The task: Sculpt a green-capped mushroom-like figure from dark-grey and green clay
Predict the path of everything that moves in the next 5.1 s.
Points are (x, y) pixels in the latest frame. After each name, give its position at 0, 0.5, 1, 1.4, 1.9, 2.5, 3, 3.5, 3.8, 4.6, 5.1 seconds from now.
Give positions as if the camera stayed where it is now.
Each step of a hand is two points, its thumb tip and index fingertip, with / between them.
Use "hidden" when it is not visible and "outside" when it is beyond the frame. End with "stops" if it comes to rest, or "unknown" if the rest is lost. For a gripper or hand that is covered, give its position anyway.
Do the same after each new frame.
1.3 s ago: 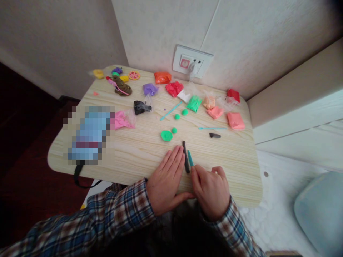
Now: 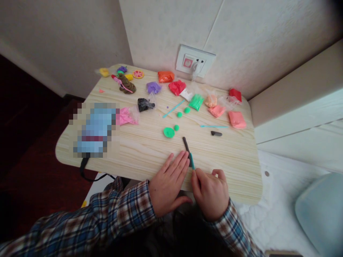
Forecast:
dark-grey clay stem: (188, 151) (188, 150) (188, 150) (186, 143) (189, 139) (189, 138) (189, 154) (191, 152) (190, 146) (223, 124) (219, 114)
green clay cap: (169, 132) (169, 132) (169, 132) (169, 132) (169, 132) (169, 132) (169, 133) (169, 133) (169, 127) (220, 72) (233, 53)
teal plastic clay knife: (193, 166) (193, 166) (190, 158) (196, 148) (196, 146) (196, 142) (207, 141) (208, 131) stops
right hand: (195, 172)/(194, 184) (196, 171)/(195, 183) (192, 163)/(192, 174) (197, 154)/(196, 165) (199, 152)/(198, 163) (199, 150)/(198, 161) (207, 149)/(216, 148) (193, 146)/(193, 146) (191, 140)/(194, 142) (239, 95)/(221, 125) (239, 84)/(215, 114)

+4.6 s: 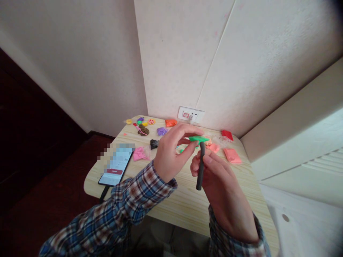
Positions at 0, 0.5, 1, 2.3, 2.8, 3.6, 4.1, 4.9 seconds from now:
dark-grey clay stem: (202, 166) (199, 161) (199, 162) (207, 159) (211, 164) (209, 152) (217, 166) (223, 164)
green clay cap: (198, 139) (201, 135) (200, 137) (210, 137) (211, 140) (205, 148) (202, 150) (203, 150)
left hand: (197, 141)/(205, 136) (197, 136)/(203, 132) (199, 135)/(206, 133) (191, 124)/(205, 117) (209, 131)/(208, 124) (208, 145)/(200, 135) (207, 150)/(198, 138) (209, 149)/(193, 128)
right hand: (205, 154)/(201, 167) (203, 149)/(197, 161) (204, 151)/(195, 157) (210, 150)/(205, 157) (210, 153)/(208, 156) (209, 157)/(211, 158) (203, 159)/(206, 158) (207, 157)/(207, 155)

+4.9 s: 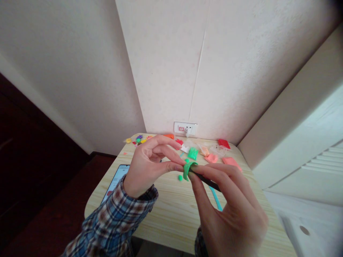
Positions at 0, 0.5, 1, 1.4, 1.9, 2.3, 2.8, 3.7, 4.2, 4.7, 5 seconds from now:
dark-grey clay stem: (206, 180) (206, 181) (209, 189) (205, 190) (209, 180) (213, 179) (214, 180) (203, 172) (214, 178) (216, 193) (215, 182)
green clay cap: (189, 168) (190, 170) (198, 168) (196, 169) (191, 164) (193, 163) (194, 165) (194, 161) (198, 162) (203, 164) (211, 161)
left hand: (191, 168)/(178, 149) (192, 170)/(182, 150) (194, 163)/(191, 161) (197, 165)/(197, 166) (189, 162)/(187, 161) (195, 163)/(191, 160) (190, 163)/(189, 160) (191, 159)/(193, 158) (196, 159)/(193, 159) (206, 158)/(199, 162) (196, 146)/(194, 147)
right hand: (193, 174)/(191, 172) (196, 173)/(193, 173) (196, 170)/(195, 173) (195, 168)/(196, 183) (192, 168)/(191, 168) (199, 167)/(194, 165) (198, 167)/(195, 167) (194, 168)/(195, 161) (199, 164)/(199, 165) (200, 165)/(200, 167) (207, 160)/(204, 160)

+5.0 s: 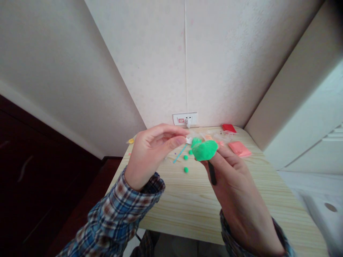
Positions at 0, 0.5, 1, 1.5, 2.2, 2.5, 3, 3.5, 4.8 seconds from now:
dark-grey clay stem: (212, 171) (201, 167) (191, 175) (190, 172) (189, 170) (189, 166) (180, 179) (184, 180) (185, 182)
green clay cap: (206, 150) (203, 145) (196, 147) (198, 147) (190, 149) (190, 148) (183, 170) (186, 171) (187, 174)
left hand: (187, 136)/(187, 138) (203, 159)/(203, 156) (193, 164)/(204, 167) (194, 175)/(200, 174) (195, 175)/(196, 176) (191, 177)/(196, 171) (184, 182)/(184, 177) (183, 183)/(185, 180) (186, 187)/(185, 173)
right hand: (201, 149)/(198, 150) (203, 144)/(196, 144) (192, 152)/(195, 166) (191, 155)/(186, 151) (189, 164)/(187, 163) (187, 164)/(188, 167) (178, 176)/(178, 172) (181, 178)/(183, 178) (184, 181)/(186, 182)

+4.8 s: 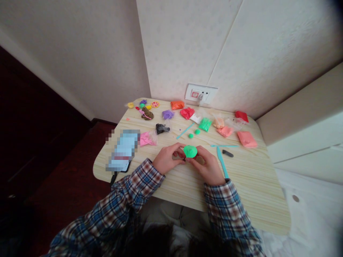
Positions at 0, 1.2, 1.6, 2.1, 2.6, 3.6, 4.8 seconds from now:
left hand: (186, 163)/(188, 150) (186, 163)/(188, 142) (187, 161)/(188, 145) (186, 162)/(191, 139) (185, 163)/(190, 142) (188, 162)/(190, 139) (183, 175)/(185, 160)
right hand: (187, 157)/(188, 158) (185, 157)/(185, 157) (186, 157)/(186, 159) (187, 158)/(186, 159) (195, 157)/(193, 152) (185, 159)/(187, 159) (190, 177)/(184, 157)

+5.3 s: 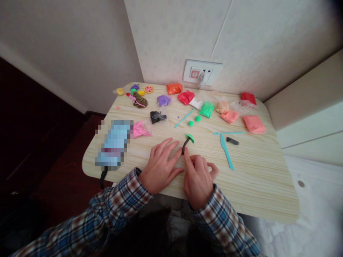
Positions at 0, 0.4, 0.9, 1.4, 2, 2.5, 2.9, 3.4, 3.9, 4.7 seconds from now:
green clay cap: (190, 137) (188, 137) (187, 137) (185, 137) (188, 144) (181, 145) (184, 142) (183, 141) (182, 141) (188, 142)
left hand: (183, 169)/(183, 151) (184, 169)/(182, 150) (186, 172)/(183, 151) (188, 178)/(184, 153) (185, 177)/(179, 152) (194, 173)/(182, 150) (194, 173)/(183, 150) (194, 176)/(183, 153) (188, 170)/(182, 149) (190, 173)/(184, 148)
right hand: (190, 170)/(184, 147) (191, 166)/(184, 147) (191, 170)/(182, 150) (183, 147)/(182, 145) (192, 155)/(186, 152) (199, 160)/(184, 147) (201, 162)/(185, 150) (198, 164)/(185, 149) (193, 173)/(183, 149) (194, 173)/(187, 147)

